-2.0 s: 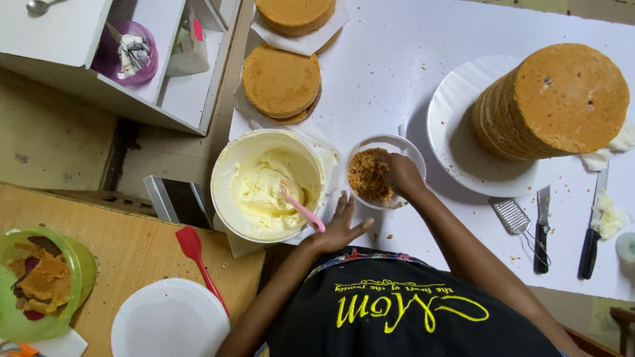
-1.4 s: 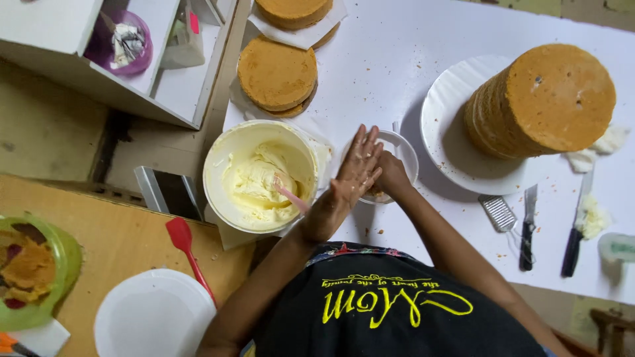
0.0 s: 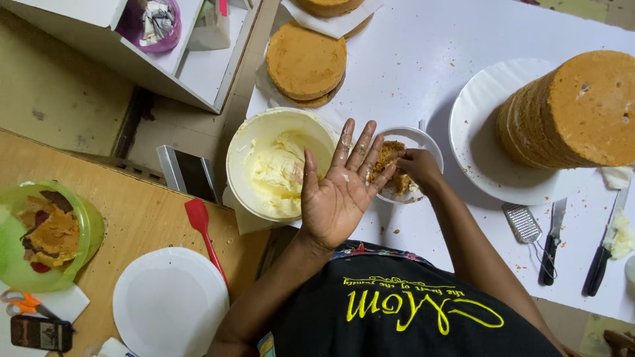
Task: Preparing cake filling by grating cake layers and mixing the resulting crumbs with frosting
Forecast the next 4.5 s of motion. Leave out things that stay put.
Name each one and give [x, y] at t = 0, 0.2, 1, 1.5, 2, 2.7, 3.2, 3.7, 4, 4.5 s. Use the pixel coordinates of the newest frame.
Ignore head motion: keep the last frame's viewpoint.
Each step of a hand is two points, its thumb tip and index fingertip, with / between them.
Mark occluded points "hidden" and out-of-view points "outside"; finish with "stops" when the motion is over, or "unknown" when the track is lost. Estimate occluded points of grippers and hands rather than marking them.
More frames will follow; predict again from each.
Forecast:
left hand: [304, 149]/[353, 119] [323, 148]/[360, 130] [401, 206]/[396, 197] [375, 189]/[366, 195] stops
right hand: [397, 161]/[396, 154] [398, 159]/[393, 151] [407, 155]/[403, 151] [388, 166]/[401, 173] [397, 162]/[400, 167] [394, 158]/[391, 159] [391, 165]/[398, 163] [392, 165]/[401, 166] [393, 165]/[403, 166] [387, 192]/[387, 183]

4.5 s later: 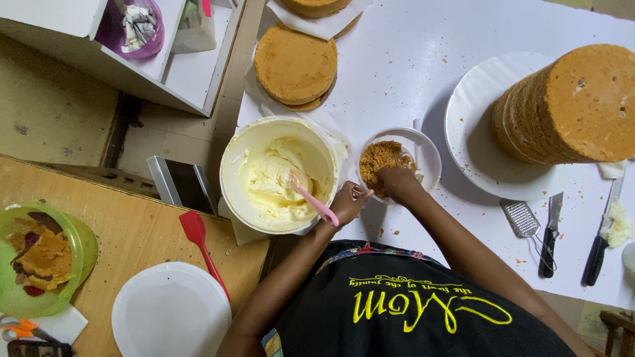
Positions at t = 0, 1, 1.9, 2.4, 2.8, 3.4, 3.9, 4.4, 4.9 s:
right hand: [383, 192]/[383, 182] [366, 180]/[363, 173] [382, 165]/[386, 164] [370, 188]/[364, 179] [379, 168]/[389, 174] [384, 170]/[389, 175] [388, 169]/[391, 164] [391, 168]/[392, 167] [375, 197]/[378, 189]

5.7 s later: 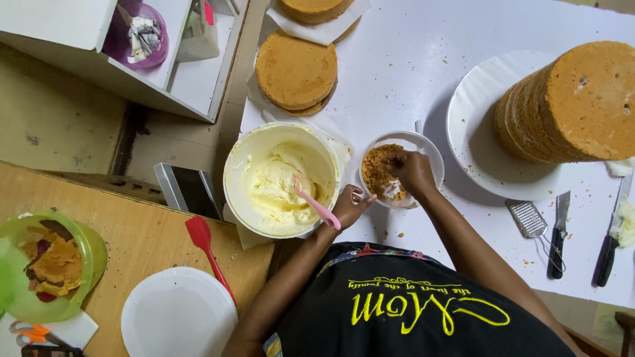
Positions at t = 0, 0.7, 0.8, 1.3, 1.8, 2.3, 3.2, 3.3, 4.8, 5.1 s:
white cloth towel: [620, 169] [620, 169] [620, 169] [620, 169] [620, 169] [620, 169] [620, 169] [620, 169] outside outside
left hand: [374, 195]/[360, 194] [373, 195]/[359, 194] [374, 195]/[360, 194] [375, 194]/[357, 188] [442, 221]/[446, 177] [407, 210]/[415, 173] [358, 184]/[341, 178] [359, 185]/[343, 177] outside outside
right hand: [384, 168]/[391, 166] [374, 189]/[375, 184] [378, 177]/[379, 176] [386, 166]/[381, 156] [475, 158]/[430, 167] [471, 163]/[428, 160] [438, 192]/[434, 225] [447, 189]/[440, 220] unknown

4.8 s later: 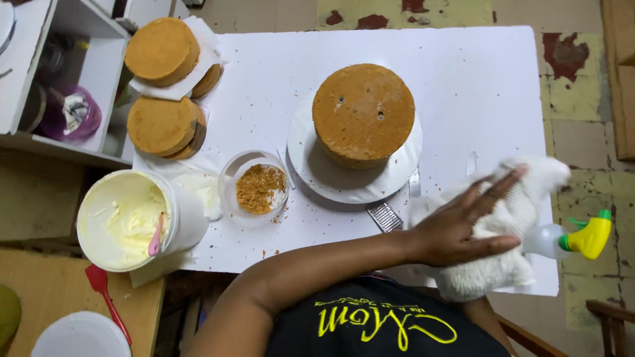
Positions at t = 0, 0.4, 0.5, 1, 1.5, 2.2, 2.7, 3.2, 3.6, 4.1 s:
white frosting bucket: [136, 219] [136, 219] [136, 219] [136, 219] [136, 222] [155, 247] [157, 254] [154, 242] [153, 242] [158, 245]
pink-handled spatula: [157, 236] [157, 236] [157, 236] [157, 236] [157, 236] [201, 243] [220, 259] [227, 247] [280, 200] [228, 240]
white cloth towel: [491, 233] [509, 221] [492, 213] hidden hidden hidden hidden hidden [451, 164] [451, 164]
left hand: [510, 231]/[522, 166] [546, 248]/[575, 228] [541, 260]/[554, 241] [297, 243]/[302, 232] [67, 227]/[92, 231] [103, 234]/[98, 254] [105, 253]/[106, 273] [97, 238]/[102, 260] [105, 229]/[104, 252] [123, 229]/[113, 248]

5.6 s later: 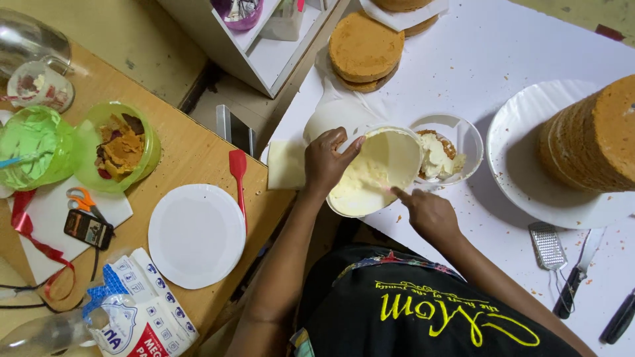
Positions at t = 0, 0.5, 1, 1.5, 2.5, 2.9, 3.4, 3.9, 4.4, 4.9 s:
clear plastic tub of cake crumbs: [446, 150] [446, 150] [446, 150] [446, 150] [446, 150] [447, 165] [451, 174] [452, 190] [439, 175] [441, 169]
white frosting bucket: [369, 168] [357, 151] [349, 145] [343, 136] [326, 124] stops
pink-handled spatula: [389, 188] [385, 210] [455, 184] [386, 161] [357, 157] stops
black-handled palette knife: [579, 271] [579, 271] [579, 271] [579, 271] [585, 274] outside [492, 214] [464, 209] [492, 203] [460, 205]
left hand: [363, 139]/[340, 153] [322, 123]/[310, 146] [307, 116]/[303, 138] [301, 105]/[302, 121] [429, 177]/[417, 183] [426, 193]/[402, 178] [411, 171]/[422, 143] [425, 178]/[418, 157] [420, 172]/[427, 140] [427, 155]/[418, 135]
right hand: [410, 204]/[397, 191] [423, 236]/[407, 223] [473, 221]/[465, 208] [433, 199]/[417, 180] [570, 288]/[596, 292] [616, 330]/[603, 326] [502, 258]/[505, 244] [484, 236]/[471, 217] [512, 236]/[500, 218] [467, 223]/[462, 212]

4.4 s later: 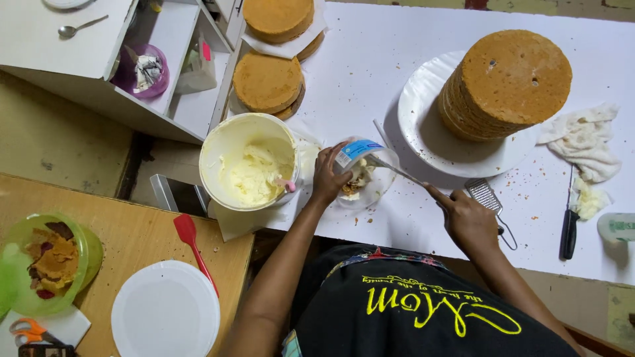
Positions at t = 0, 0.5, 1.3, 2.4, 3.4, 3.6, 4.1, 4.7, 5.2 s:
clear plastic tub of cake crumbs: [364, 173] [362, 167] [356, 165] [353, 164] [357, 164] [355, 169] [363, 167] [362, 166] [376, 168]
black-handled palette knife: [415, 180] [393, 191] [385, 213] [391, 187] [386, 207] [412, 221] [393, 188] [408, 199] [419, 194]
left hand: [351, 175]/[346, 144] [348, 159]/[335, 143] [352, 154]/[339, 139] [348, 152]/[337, 139] [342, 147]/[334, 137] [336, 149]/[330, 138] [352, 150]/[337, 134] [342, 155]/[330, 140] [360, 160]/[349, 139]
right hand: [442, 203]/[427, 191] [405, 204]/[399, 195] [398, 216]/[386, 212] [401, 204]/[404, 208] [396, 211]/[388, 206] [427, 227]/[419, 221] [415, 216]/[411, 198] [444, 222]/[423, 208] [445, 212]/[426, 199]

